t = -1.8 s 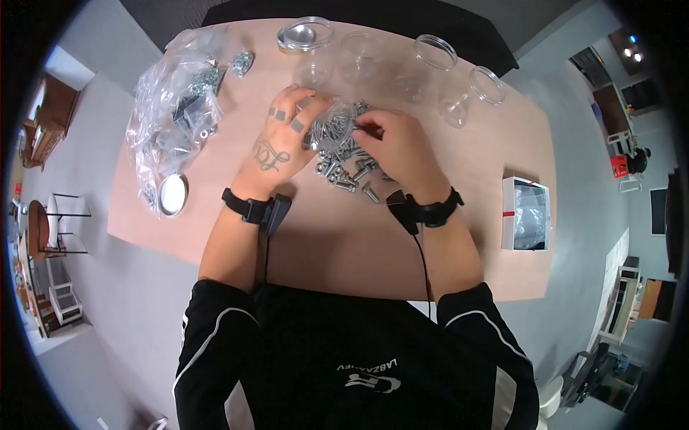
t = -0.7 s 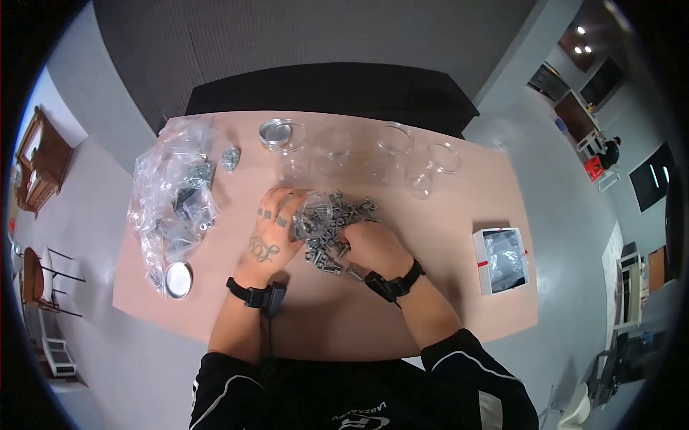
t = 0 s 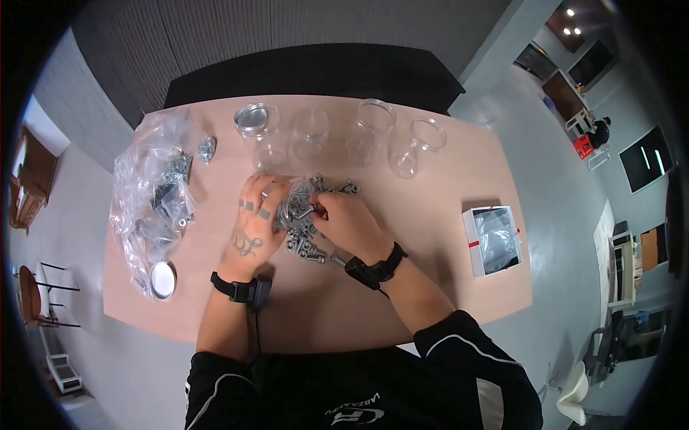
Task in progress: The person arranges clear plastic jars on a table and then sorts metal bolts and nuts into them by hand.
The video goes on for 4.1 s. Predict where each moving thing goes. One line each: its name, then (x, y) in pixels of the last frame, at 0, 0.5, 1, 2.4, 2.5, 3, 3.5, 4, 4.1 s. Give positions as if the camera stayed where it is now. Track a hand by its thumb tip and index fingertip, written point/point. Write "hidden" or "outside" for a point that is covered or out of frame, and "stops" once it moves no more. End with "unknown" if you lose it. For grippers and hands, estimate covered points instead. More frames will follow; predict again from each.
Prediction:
thick silver bolt: (338, 260) (336, 257) (330, 236) hidden hidden hidden hidden hidden hidden
right hand: (314, 214)/(315, 203) (345, 272)/(351, 257) (336, 245)/(332, 236) (367, 241)/(365, 230) (364, 243)/(361, 232) (348, 239)/(345, 233) (352, 245)/(347, 238) (328, 270)/(324, 265) (325, 268)/(320, 264)

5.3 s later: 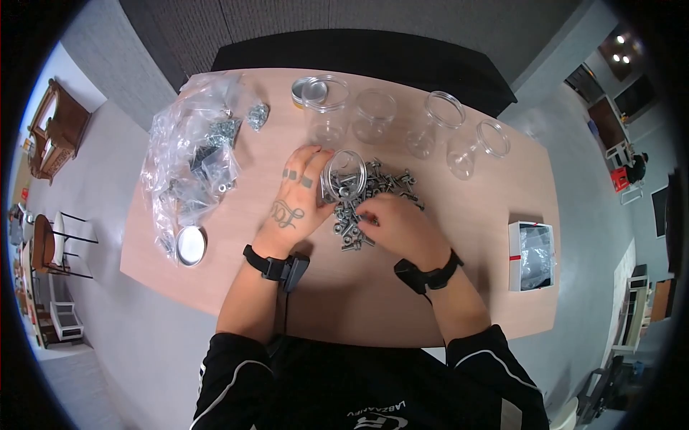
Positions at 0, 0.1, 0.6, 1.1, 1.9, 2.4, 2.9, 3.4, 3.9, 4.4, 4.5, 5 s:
clear plastic jar with yellow label: (341, 177) (342, 177) (343, 180) (340, 179) (277, 149) (281, 151) (310, 163) (323, 173) (344, 185) (344, 186) (344, 186) (338, 178)
thick silver bolt: (367, 218) (367, 215) (367, 200) hidden hidden hidden hidden hidden hidden hidden hidden hidden
bunch of silver bolts: hidden hidden hidden (399, 214) (400, 214) (396, 210) (393, 210) (393, 194) (375, 193) (358, 197) (355, 197) hidden
left hand: (329, 201)/(329, 152) (329, 201)/(330, 152) (330, 202)/(332, 154) (330, 200)/(328, 153) (294, 166)/(252, 149) (293, 169)/(252, 150) (310, 178)/(288, 149) (316, 184)/(304, 157) (334, 196)/(329, 171) (332, 197)/(331, 174) (332, 197)/(332, 174) (334, 197)/(323, 163)
right hand: (364, 222)/(364, 212) (356, 231)/(353, 221) (368, 208)/(371, 195) (402, 177)/(402, 168) (413, 217)/(407, 207) (405, 215)/(400, 205) (402, 220)/(402, 209) (391, 203)/(392, 196) (375, 201)/(373, 185) (370, 200)/(366, 189) (368, 202)/(362, 191) (382, 190)/(377, 175)

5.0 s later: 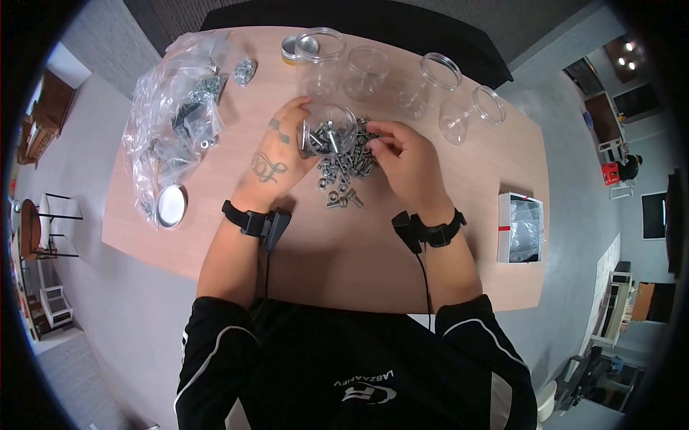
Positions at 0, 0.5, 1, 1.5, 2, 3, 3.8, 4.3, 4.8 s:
clear plastic jar with yellow label: (326, 131) (299, 119) (245, 104) (246, 104) (246, 105) (249, 105) (267, 107) (327, 130) (336, 137)
thick silver bolt: hidden hidden hidden hidden (404, 136) (402, 137) (422, 119) (402, 126) (337, 126)
left hand: (321, 151)/(312, 114) (309, 146)/(279, 97) (265, 118)/(217, 100) (265, 117)/(216, 97) (262, 119)/(219, 96) (262, 119)/(220, 96) (275, 126)/(236, 88) (320, 153)/(316, 107) (330, 166)/(325, 113)
right hand: (372, 145)/(368, 130) (413, 124)/(410, 118) (429, 151)/(427, 140) (420, 164)/(420, 149) (404, 145)/(400, 125) (403, 147)/(408, 142) (420, 134)/(427, 129) (415, 143)/(417, 131) (363, 158)/(364, 146)

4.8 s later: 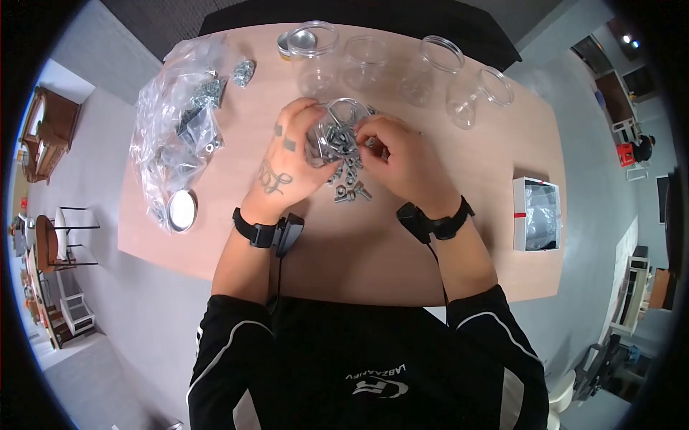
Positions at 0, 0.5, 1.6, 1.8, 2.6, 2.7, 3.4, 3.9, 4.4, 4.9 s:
clear plastic jar with yellow label: (336, 131) (263, 103) (242, 113) stops
tall clear plastic jar: (315, 59) (315, 59) (315, 59) (315, 59) (308, 64) (319, 76) (343, 107) (345, 92) stops
thick silver bolt: (422, 159) (422, 159) (422, 159) (418, 150) (436, 116) (440, 108) (403, 117) (321, 122) (214, 107) hidden
left hand: (333, 160)/(321, 108) (280, 121)/(237, 93) (303, 121)/(252, 89) (321, 130)/(278, 93) (337, 88)/(296, 58) (337, 98)/(303, 60) (330, 122)/(336, 79) (336, 117)/(322, 71) (332, 116)/(320, 70) (337, 111)/(320, 64)
right hand: (364, 151)/(364, 139) (423, 112)/(424, 107) (429, 160)/(426, 150) (424, 157)/(422, 151) (423, 128)/(425, 118) (423, 122)/(423, 110) (392, 129)/(394, 116) (330, 138)/(330, 121) (237, 107)/(234, 103) (422, 104)/(422, 96)

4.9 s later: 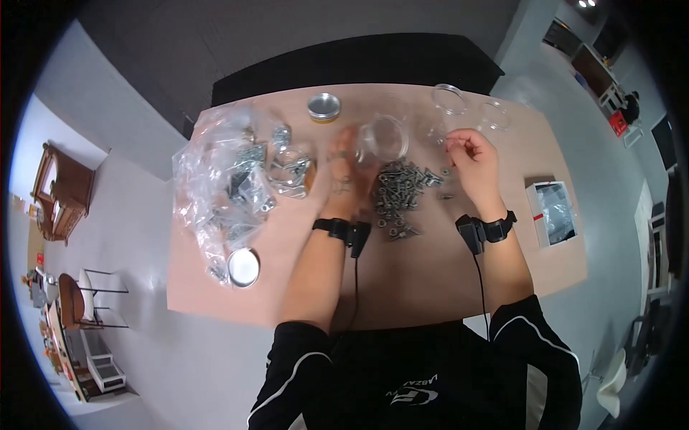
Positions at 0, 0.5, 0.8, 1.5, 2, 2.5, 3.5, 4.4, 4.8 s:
tall clear plastic jar: (380, 142) (378, 141) (384, 149) (395, 151) (390, 149) (399, 154) (399, 155) (397, 153) (404, 159)
small silver bolt: hidden (434, 183) (431, 163) hidden hidden hidden hidden hidden hidden
left hand: (376, 163)/(358, 125) (376, 165)/(348, 128) (375, 168)/(354, 129) (373, 170)/(368, 130) (376, 168)/(360, 130) (377, 172)/(374, 134) (376, 171)/(373, 133) (380, 169)/(368, 132) (375, 174)/(379, 137)
right hand: (447, 146)/(444, 140) (431, 188)/(432, 177) (439, 168)/(436, 163) (449, 151)/(446, 144) (436, 187)/(441, 179) (423, 170)/(421, 163) (430, 167)/(431, 160) (444, 203)/(445, 195) (421, 178)/(420, 170)

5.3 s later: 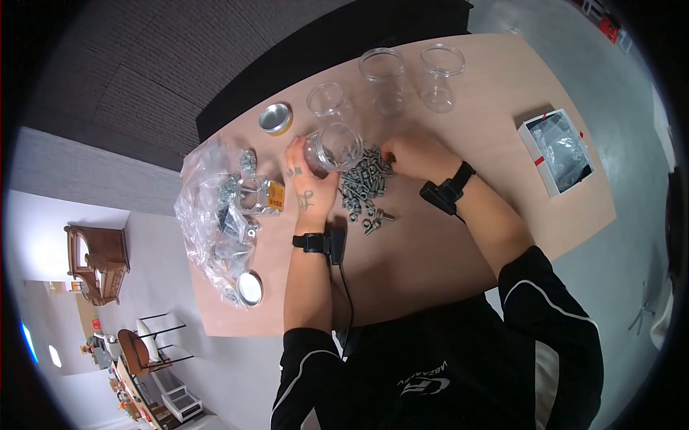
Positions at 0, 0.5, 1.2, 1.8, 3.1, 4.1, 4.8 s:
tall clear plastic jar: (333, 149) (334, 150) (327, 147) (331, 150) hidden (317, 145) (324, 145)
small silver bolt: (388, 163) (367, 145) hidden hidden hidden hidden hidden
right hand: (397, 164)/(390, 159) (374, 152)/(372, 144) (386, 187)/(378, 185) (370, 185)/(370, 176) (374, 194)/(373, 188) (361, 170)/(358, 162) (357, 176)/(351, 156)

